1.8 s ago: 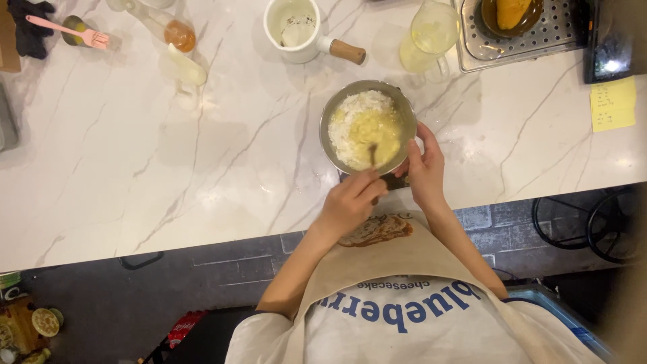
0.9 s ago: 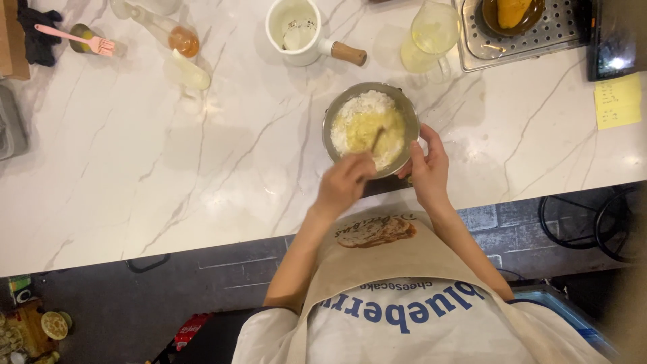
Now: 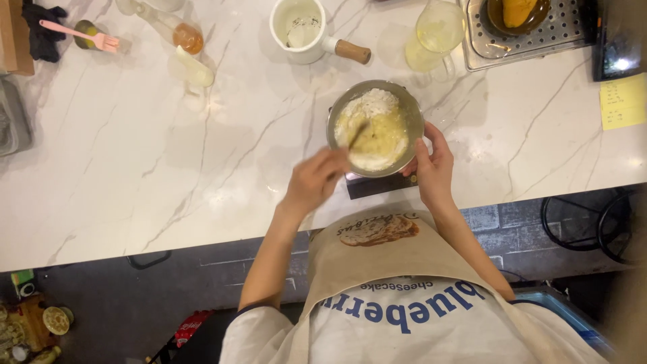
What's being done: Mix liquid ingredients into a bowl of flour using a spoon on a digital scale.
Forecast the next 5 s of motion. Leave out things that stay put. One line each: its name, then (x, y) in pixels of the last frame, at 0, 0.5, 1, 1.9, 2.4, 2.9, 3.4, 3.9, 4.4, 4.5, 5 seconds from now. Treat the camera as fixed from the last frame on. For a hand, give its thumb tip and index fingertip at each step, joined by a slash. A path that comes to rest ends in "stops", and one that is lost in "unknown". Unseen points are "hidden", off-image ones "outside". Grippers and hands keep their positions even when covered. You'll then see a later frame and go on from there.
spoon with brown handle: (355, 139) (359, 127) (365, 113) (356, 160) (358, 157) (358, 153) (364, 146) (366, 147) (374, 140) (374, 157) (381, 153)
left hand: (342, 167)/(345, 164) (349, 154)/(350, 152) (360, 142)/(361, 136) (361, 187)/(361, 189) (363, 185)/(365, 184) (363, 178)/(367, 178) (374, 169)/(371, 165) (368, 165)/(371, 166) (365, 159)/(369, 158) (369, 180)/(367, 179) (373, 175)/(372, 172)

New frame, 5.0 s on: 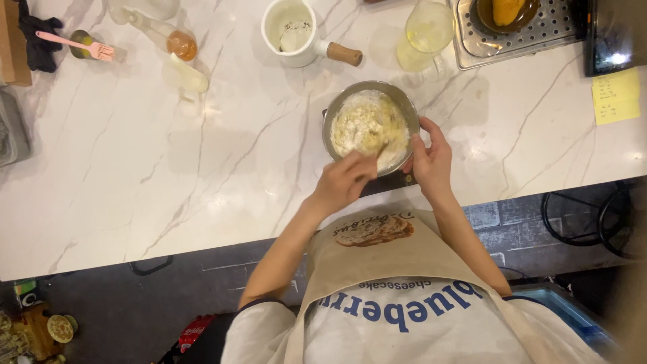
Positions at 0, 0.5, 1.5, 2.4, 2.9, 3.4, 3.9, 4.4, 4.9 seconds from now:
spoon with brown handle: (378, 154) (368, 132) (342, 128) (365, 158) (363, 128) (342, 111) (340, 115) (349, 158) (353, 121)
left hand: (371, 176)/(370, 172) (362, 146)/(365, 148) (340, 141)/(342, 138) (362, 175)/(365, 168) (352, 135)/(355, 139) (335, 114)/(340, 116) (336, 126)/(338, 123) (334, 162)/(340, 163) (348, 133)/(350, 138)

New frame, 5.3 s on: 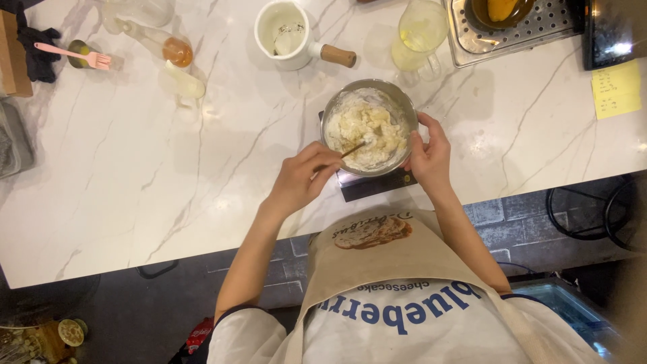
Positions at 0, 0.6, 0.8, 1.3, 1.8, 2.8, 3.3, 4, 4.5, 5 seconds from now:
spoon with brown handle: (348, 153) (355, 99) (336, 98) (337, 100) (330, 149) (336, 135) (336, 155) (330, 113) (341, 152) (355, 159)
left hand: (337, 167)/(340, 161) (329, 110)/(333, 100) (311, 102)/(309, 107) (310, 113)/(309, 113) (305, 161)/(303, 163) (313, 156)/(316, 145) (304, 174)/(320, 155) (305, 133)/(309, 120) (326, 163)/(321, 164) (344, 169)/(337, 175)
right hand: (413, 132)/(415, 115) (407, 104)/(396, 81) (407, 106)/(396, 85) (410, 102)/(410, 89) (412, 120)/(406, 103) (410, 123)/(405, 105) (409, 122)/(406, 104) stops

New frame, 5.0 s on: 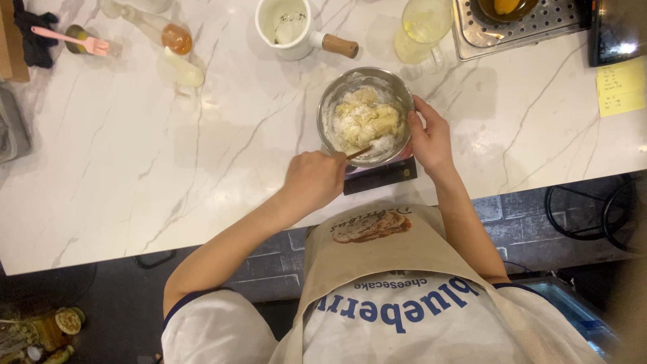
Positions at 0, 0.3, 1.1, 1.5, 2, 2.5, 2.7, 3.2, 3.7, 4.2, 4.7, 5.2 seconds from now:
spoon with brown handle: (356, 154) (364, 156) (366, 154) (339, 130) (337, 135) (342, 118) (344, 93) (335, 155) (345, 120) (343, 115) (337, 148) (340, 133)
left hand: (345, 164)/(338, 170) (346, 171)/(343, 169) (351, 170)/(351, 163) (322, 148)/(320, 148) (308, 150)/(311, 151) (314, 132)/(319, 121) (321, 99)/(319, 95) (319, 160)/(308, 171) (320, 138)/(325, 129) (319, 137)/(322, 126) (322, 155)/(321, 152) (317, 148)/(326, 131)
right hand: (410, 114)/(409, 98) (414, 120)/(413, 104) (412, 131)/(418, 108) (412, 134)/(418, 107) (415, 122)/(414, 98) (415, 115)/(409, 94) (414, 107)/(405, 87) (416, 121)/(415, 100) (412, 121)/(410, 99) stops

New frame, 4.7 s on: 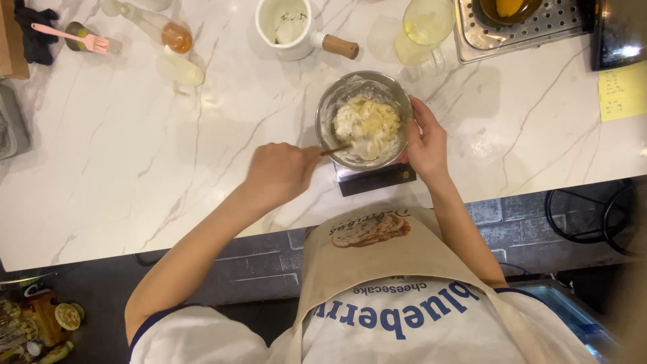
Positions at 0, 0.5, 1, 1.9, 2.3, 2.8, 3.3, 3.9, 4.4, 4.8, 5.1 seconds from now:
spoon with brown handle: (335, 151) (337, 135) (344, 147) (331, 125) (350, 162) (343, 133) (341, 116) (339, 115) (324, 145) (350, 143) (333, 140)
left hand: (319, 158)/(318, 155) (314, 150)/(323, 133) (323, 170)/(330, 146) (304, 141)/(312, 128) (321, 184)/(334, 162) (322, 147)/(329, 139) (318, 127)/(325, 118) (316, 122)/(314, 118) (303, 142)/(301, 143) (331, 152)/(333, 150) (315, 161)/(319, 149)

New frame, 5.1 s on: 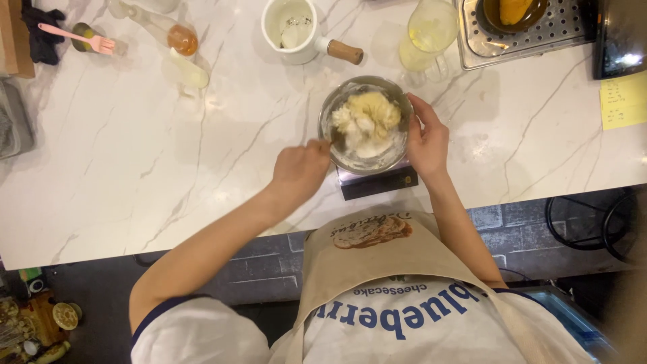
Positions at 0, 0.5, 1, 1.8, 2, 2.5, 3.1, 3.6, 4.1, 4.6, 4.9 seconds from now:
spoon with brown handle: (335, 139) (349, 130) (341, 114) (355, 140) (346, 128) (331, 139) (350, 165) (345, 118) (353, 162) (341, 142) (341, 129)
left hand: (317, 159)/(320, 148) (331, 147)/(333, 134) (317, 128)/(319, 122) (342, 148)/(339, 154) (328, 148)/(331, 134) (306, 161)/(314, 141) (324, 182)/(331, 169) (319, 129)/(314, 137) (341, 167)/(342, 179) (327, 152)/(332, 159) (314, 155)/(326, 135)
right hand: (413, 117)/(410, 95) (413, 110)/(411, 95) (413, 109)/(410, 93) stops

